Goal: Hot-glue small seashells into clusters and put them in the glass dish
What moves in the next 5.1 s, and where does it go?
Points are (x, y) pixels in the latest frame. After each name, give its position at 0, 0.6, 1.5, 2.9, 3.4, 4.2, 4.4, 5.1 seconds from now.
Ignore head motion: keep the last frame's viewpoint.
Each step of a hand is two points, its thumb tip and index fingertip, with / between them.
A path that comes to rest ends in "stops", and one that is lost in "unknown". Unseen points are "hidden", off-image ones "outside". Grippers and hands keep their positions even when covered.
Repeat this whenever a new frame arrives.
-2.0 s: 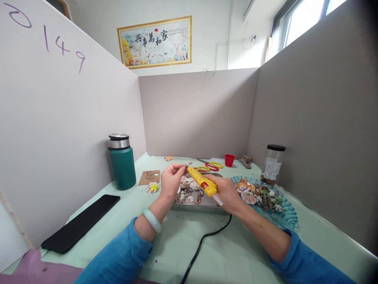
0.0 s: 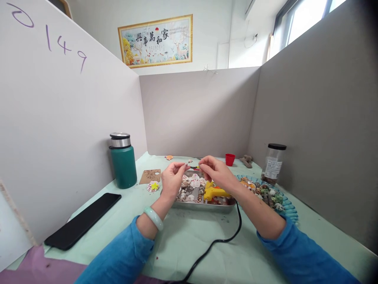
small brownish seashell cluster: (187, 164) (194, 167) (195, 169) (196, 169) (194, 167) (197, 168) stops
left hand: (187, 165)/(185, 165) (192, 169)/(192, 169) (194, 173)/(195, 173) (195, 173)/(195, 173) (192, 167)/(190, 168) (195, 170)/(192, 170) (196, 172)/(192, 170) (197, 172)/(190, 166)

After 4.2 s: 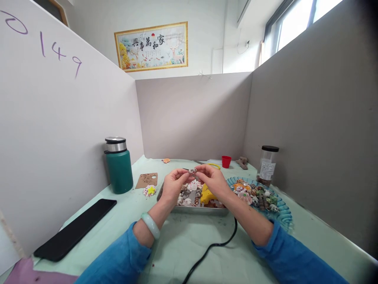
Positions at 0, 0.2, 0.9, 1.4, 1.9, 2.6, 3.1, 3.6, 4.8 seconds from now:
right hand: (197, 173)/(195, 170) (198, 173)/(196, 171) (196, 173)/(195, 173) (197, 174)/(195, 173) (197, 174)/(195, 173) (196, 174)/(195, 176) (195, 173)/(199, 182) (195, 178)/(194, 177) (197, 176)/(195, 176)

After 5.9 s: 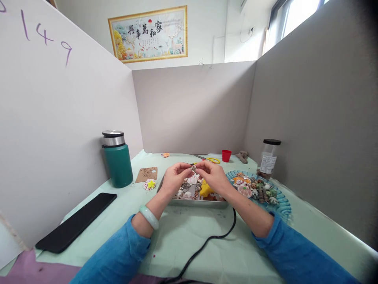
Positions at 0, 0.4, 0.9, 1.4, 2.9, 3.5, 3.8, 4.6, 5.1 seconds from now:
right hand: (197, 170)/(195, 169) (197, 169)/(195, 168) (197, 170)/(193, 168) (197, 170)/(194, 164) (195, 173)/(193, 172) (194, 170)/(195, 173) (194, 172)/(195, 173) (193, 172)/(195, 178) (193, 173)/(195, 174)

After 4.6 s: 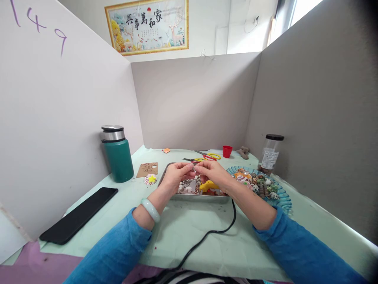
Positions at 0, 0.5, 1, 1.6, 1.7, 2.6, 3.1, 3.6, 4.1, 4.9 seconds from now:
yellow hot glue gun: (209, 185) (209, 185) (209, 185) (209, 185) (209, 185) (209, 185) (209, 185) (208, 184) (224, 158) (227, 156)
small brownish seashell cluster: (195, 167) (194, 167) (195, 166) (197, 165) (196, 167) (197, 168) (203, 173) hidden hidden hidden
left hand: (194, 165)/(194, 167) (194, 165)/(194, 167) (193, 166)/(194, 166) (195, 169)/(193, 167) (197, 171)/(195, 168) (190, 174)/(192, 173) (187, 177)/(188, 176) (185, 178)/(187, 177) (188, 187)/(191, 186) (188, 178)/(195, 175)
right hand: (194, 167)/(197, 173) (194, 168)/(196, 169) (197, 166)/(198, 167) (197, 167)/(198, 167) (196, 168)/(198, 168) (197, 171)/(197, 170) (204, 177)/(205, 176) (216, 188)/(211, 181) (214, 161)/(217, 165) (212, 164)/(216, 167)

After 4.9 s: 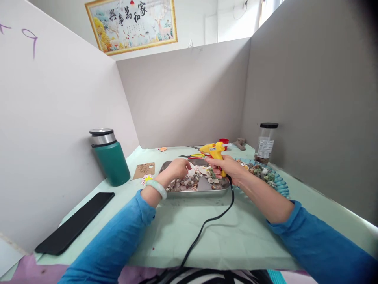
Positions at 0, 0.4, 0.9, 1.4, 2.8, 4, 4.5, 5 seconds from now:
yellow hot glue gun: (214, 150) (214, 151) (212, 150) (201, 154) (203, 153) (206, 156) (204, 154) (203, 154)
left hand: (184, 175)/(191, 172) (183, 179)/(185, 177) (190, 170)/(189, 167) (193, 173)/(189, 170) (195, 170)/(192, 169) (193, 168)/(190, 168) (196, 169)/(196, 173) (196, 170)/(194, 169)
right hand: (205, 159)/(209, 161) (204, 161)/(211, 163) (203, 161)/(204, 161) (193, 168)/(195, 163) (198, 167)/(197, 162) (209, 166)/(206, 163) (197, 167)/(198, 162) (198, 166)/(199, 161)

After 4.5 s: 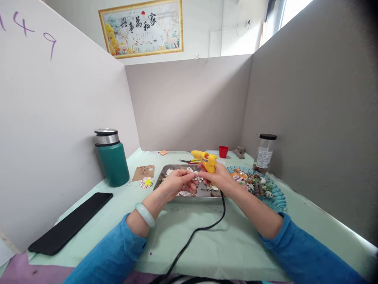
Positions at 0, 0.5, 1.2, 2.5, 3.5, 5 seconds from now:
left hand: (197, 175)/(197, 178) (197, 176)/(195, 175) (195, 176)/(193, 175) (196, 177)/(193, 182) (194, 179)/(193, 179) (176, 175)/(178, 176)

